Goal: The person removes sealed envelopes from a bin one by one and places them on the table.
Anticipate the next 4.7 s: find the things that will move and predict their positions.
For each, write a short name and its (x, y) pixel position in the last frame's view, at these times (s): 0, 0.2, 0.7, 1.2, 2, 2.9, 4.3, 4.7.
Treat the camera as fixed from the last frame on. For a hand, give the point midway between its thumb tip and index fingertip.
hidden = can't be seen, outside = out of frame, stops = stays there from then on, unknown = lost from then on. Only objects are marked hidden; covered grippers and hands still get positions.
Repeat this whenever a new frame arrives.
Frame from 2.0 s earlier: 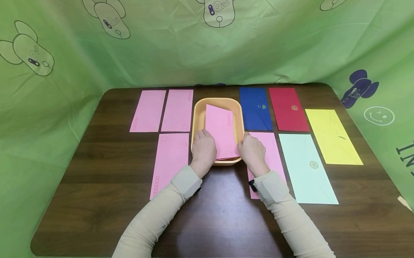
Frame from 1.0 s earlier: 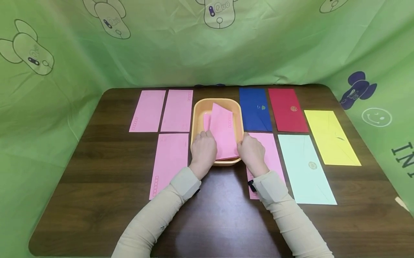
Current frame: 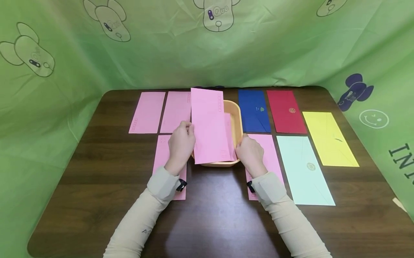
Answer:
large pink envelope: (209, 125) (200, 125) (184, 143) (150, 160) (134, 167) stops
left hand: (196, 124) (185, 125) (165, 142) (132, 158) (116, 168) (120, 171) (133, 158) (164, 146)

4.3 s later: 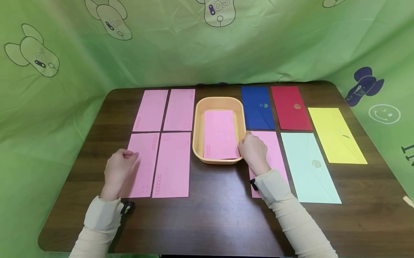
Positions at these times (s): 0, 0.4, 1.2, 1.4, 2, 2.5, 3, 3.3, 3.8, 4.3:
small pink envelope: (220, 133) (220, 133) (220, 133) (220, 133) (220, 134) (220, 133) (220, 132) (221, 130) (218, 129) (199, 121)
left hand: (136, 155) (167, 143) (215, 140) (214, 141) (216, 145) (217, 145) (214, 137) (215, 133) (211, 131) (185, 124)

